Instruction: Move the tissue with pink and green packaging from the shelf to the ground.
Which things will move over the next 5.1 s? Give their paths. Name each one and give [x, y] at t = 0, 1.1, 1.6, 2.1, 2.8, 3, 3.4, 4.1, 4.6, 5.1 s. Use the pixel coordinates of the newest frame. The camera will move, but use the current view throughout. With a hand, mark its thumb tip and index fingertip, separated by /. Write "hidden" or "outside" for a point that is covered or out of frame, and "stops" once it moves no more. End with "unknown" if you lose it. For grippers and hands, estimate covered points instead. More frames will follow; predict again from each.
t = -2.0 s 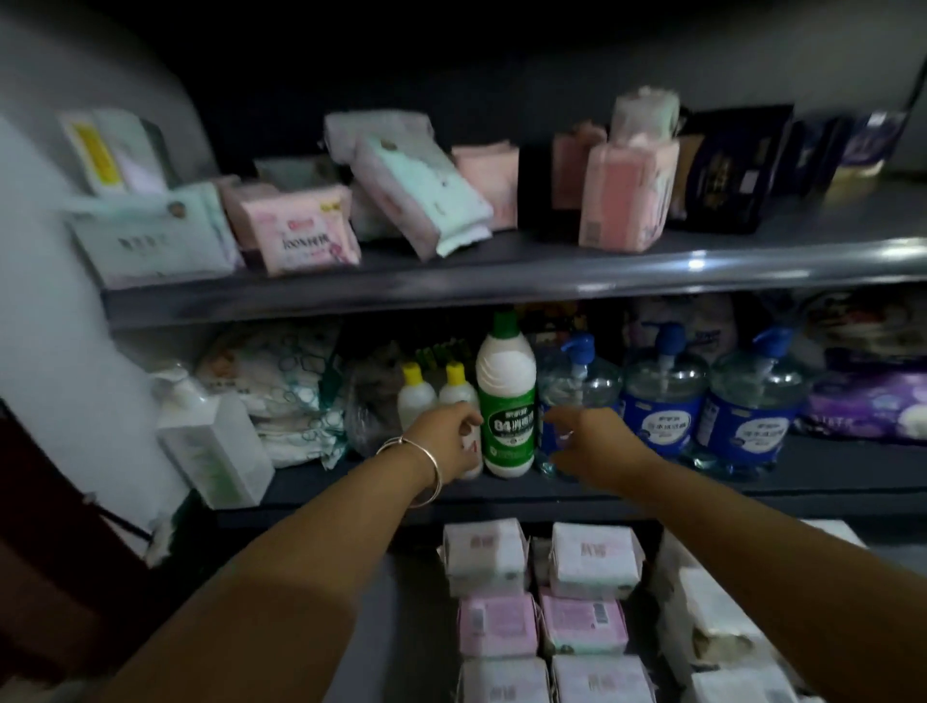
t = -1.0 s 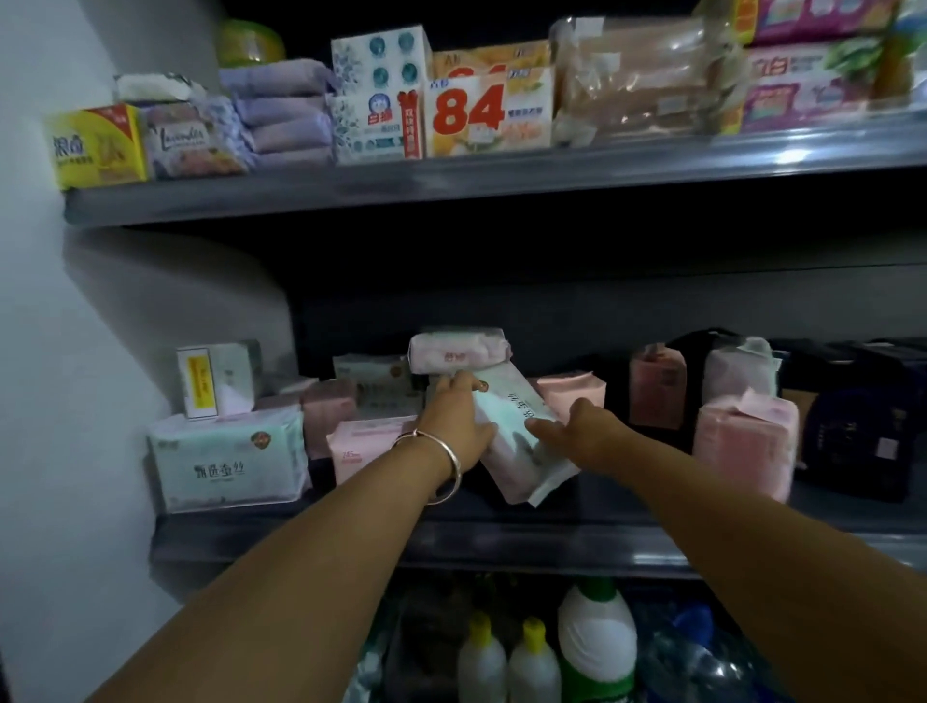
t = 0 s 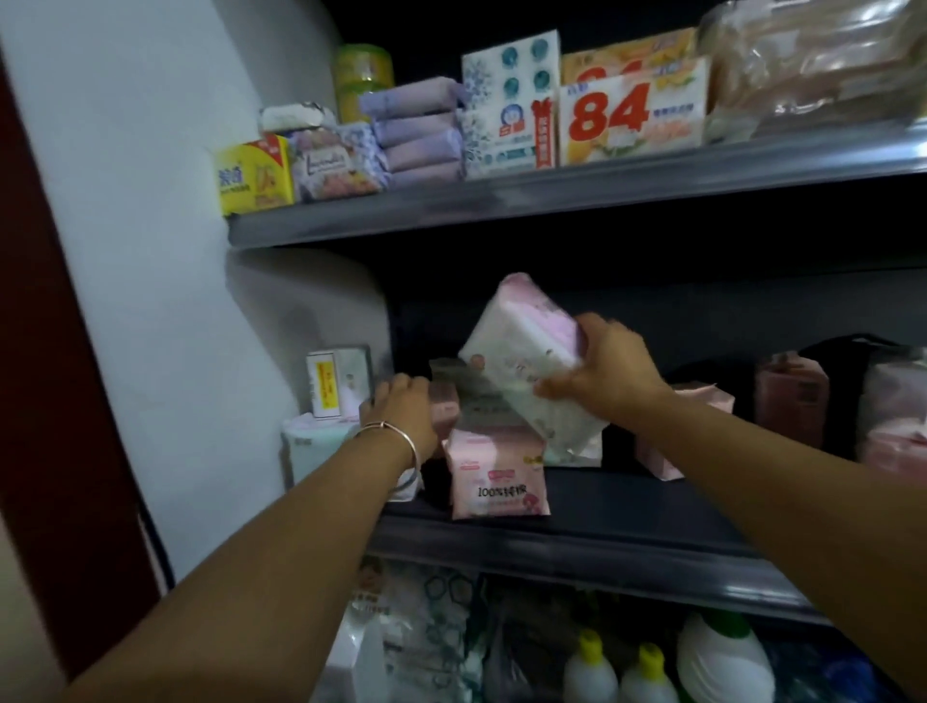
long green tissue pack with pink barcode side: [529, 362] [451, 377] [567, 346] [701, 354] [484, 359] [471, 376] [461, 347] outside outside outside
small green tissue pack with yellow label: [338, 383] [367, 355] [482, 355] [609, 470] [592, 470] stops
long green and pink tissue pack: [322, 446] [322, 446] [322, 446] [322, 446] [336, 448] [338, 453] [338, 412] outside outside outside
left hand: [438, 426]/[428, 381] [384, 367]/[345, 326] [492, 346]/[459, 310] [624, 461]/[581, 403] [411, 445]/[404, 400] [384, 471]/[394, 405] [385, 429]/[396, 368] outside outside outside
right hand: [531, 386]/[566, 341] [460, 382]/[459, 333] [578, 347]/[591, 312] [697, 355]/[720, 312] [488, 371]/[486, 316] [486, 381]/[479, 331] [482, 353]/[476, 290] outside/[454, 668] outside outside

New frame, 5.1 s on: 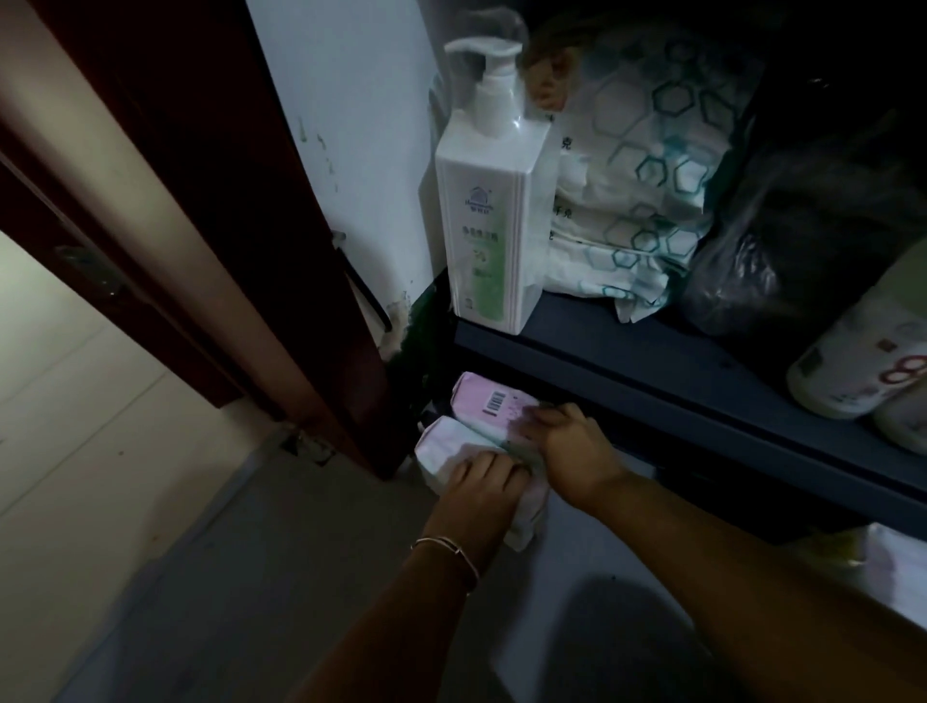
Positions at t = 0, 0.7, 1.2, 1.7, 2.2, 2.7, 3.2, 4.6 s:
long green tissue pack with pink barcode side: [500, 410] [531, 432] stops
left hand: [522, 519]/[527, 496] [734, 172]/[742, 127] unknown
right hand: [524, 441]/[507, 407] outside/[878, 41] unknown

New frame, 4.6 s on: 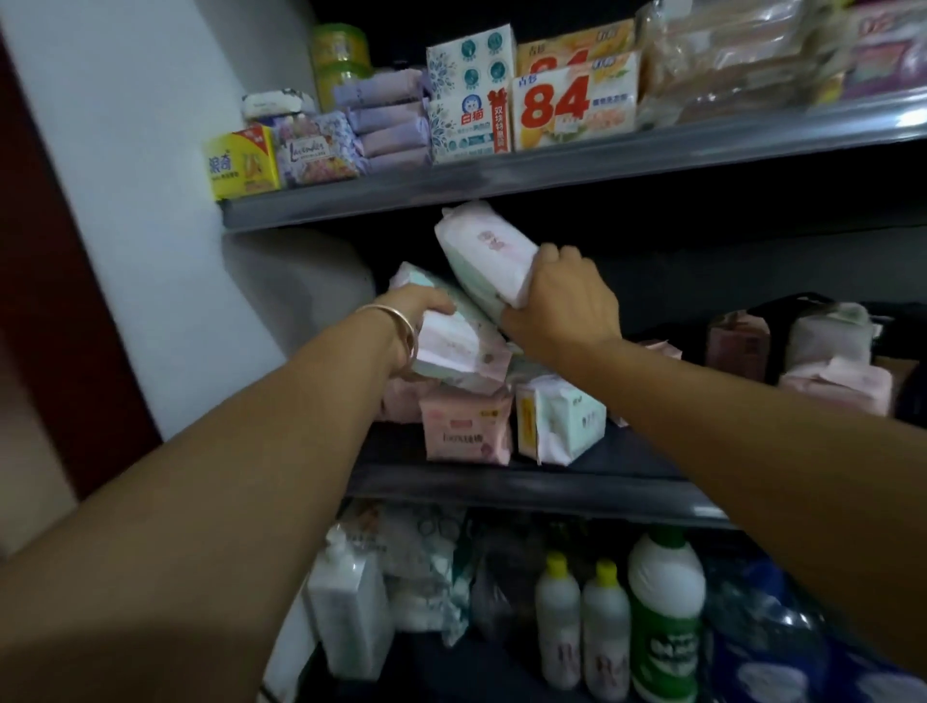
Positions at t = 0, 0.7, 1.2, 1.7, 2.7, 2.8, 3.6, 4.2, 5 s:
long green and pink tissue pack: [495, 264] outside outside outside stops
long green and pink tissue pack: [452, 330] outside outside outside stops
long green and pink tissue pack: [830, 335] [830, 335] [830, 335] [830, 335] [830, 335] [830, 335] [782, 341] [613, 298] [551, 326]
left hand: [455, 311]/[443, 318] outside outside outside [666, 407]/[673, 391] [666, 386]/[671, 370] [683, 333]/[690, 324] [517, 318]/[521, 314] [486, 352]/[488, 317]
right hand: [507, 304]/[537, 264] outside outside outside [740, 429]/[716, 398] [737, 396]/[728, 381] [747, 327]/[755, 300] [604, 301]/[581, 263] [563, 358]/[538, 312]

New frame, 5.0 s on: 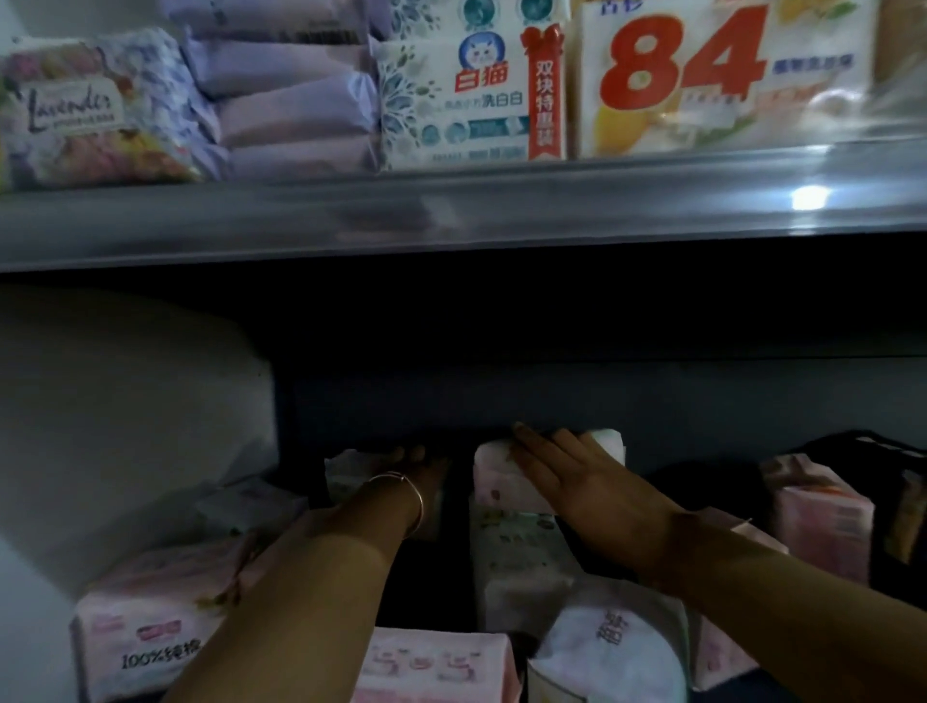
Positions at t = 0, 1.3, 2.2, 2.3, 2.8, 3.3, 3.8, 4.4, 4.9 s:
small green tissue pack with yellow label: [611, 649] [611, 649] [611, 649] [611, 649] [611, 649] [611, 649] [611, 649] [611, 649] outside
long green and pink tissue pack: [547, 470] outside hidden hidden outside outside stops
long green and pink tissue pack: [380, 486] [410, 470] hidden hidden hidden hidden hidden hidden hidden
left hand: [441, 504]/[444, 443] [514, 566]/[582, 467] unknown
right hand: [571, 529]/[531, 451] [915, 676]/[812, 535] unknown

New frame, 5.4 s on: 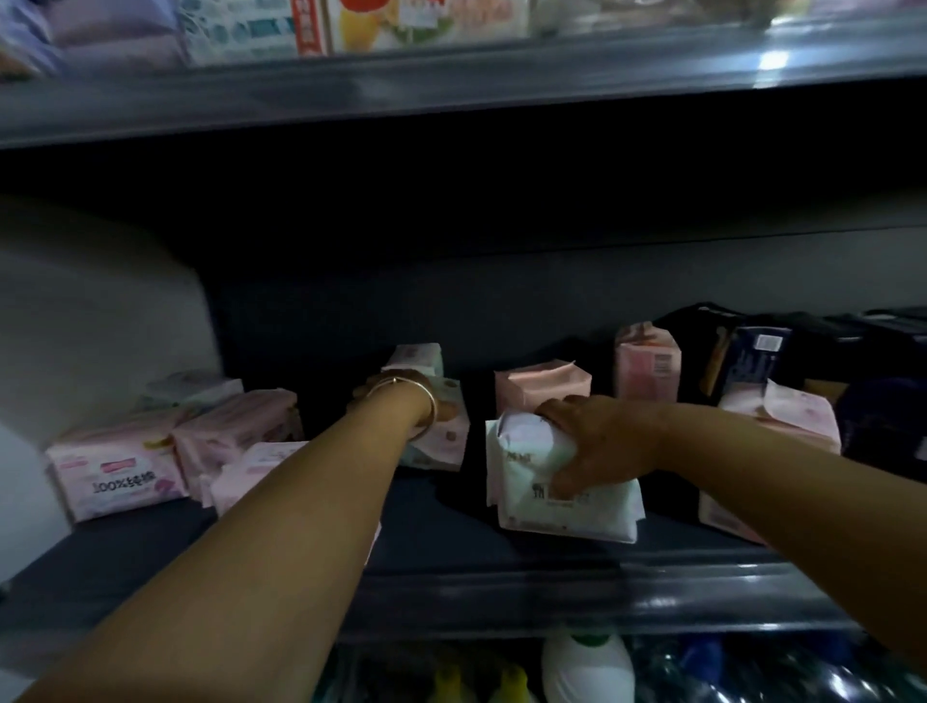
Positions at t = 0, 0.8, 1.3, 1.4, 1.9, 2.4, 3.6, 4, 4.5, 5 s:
small green tissue pack with yellow label: [562, 478] [602, 451] outside outside outside outside stops
small green and pink tissue pack: [435, 423] [454, 381] outside outside outside outside stops
small green and pink tissue pack: [416, 359] [416, 359] [416, 359] [416, 359] [416, 359] [416, 359] [416, 359] [420, 387] [409, 395] [374, 404]
left hand: [474, 409]/[401, 385] [476, 391]/[415, 322] outside/[538, 682] outside outside outside [396, 388]/[404, 378] [353, 384]/[356, 370] [285, 370]/[295, 365] [250, 381]/[251, 375]
right hand: [542, 485]/[527, 416] [580, 469]/[577, 377] outside outside outside outside [437, 430]/[428, 393] [389, 390]/[380, 345] [366, 384]/[374, 363] [328, 406]/[335, 356]

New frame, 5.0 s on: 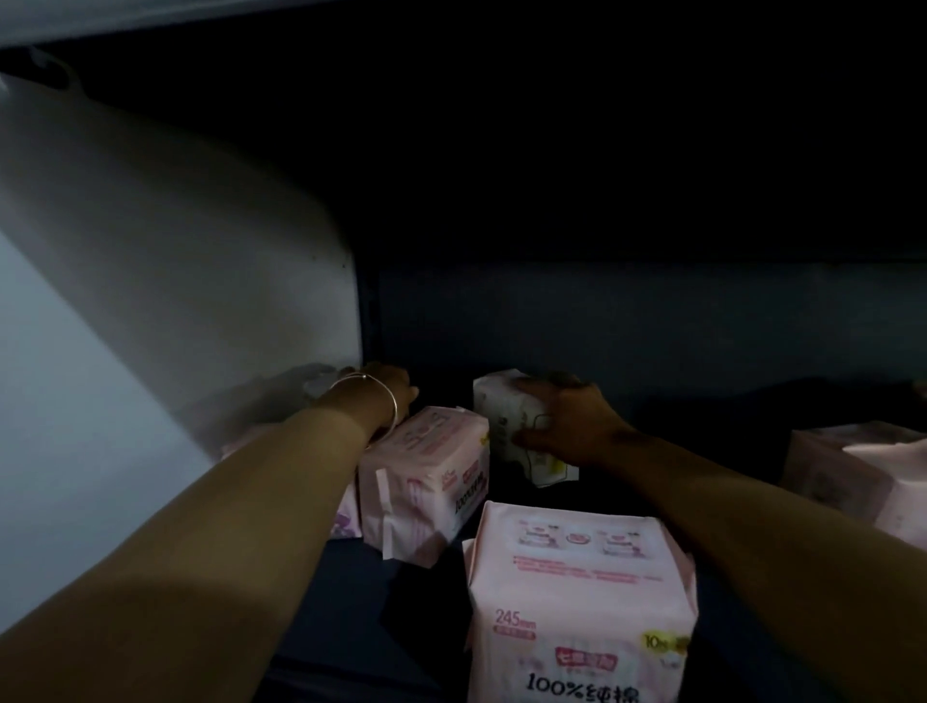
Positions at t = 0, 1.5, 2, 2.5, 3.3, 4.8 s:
small green and pink tissue pack: [521, 426] outside outside hidden outside hidden
small green and pink tissue pack: [336, 386] hidden hidden hidden outside hidden
left hand: [412, 390]/[406, 380] outside unknown

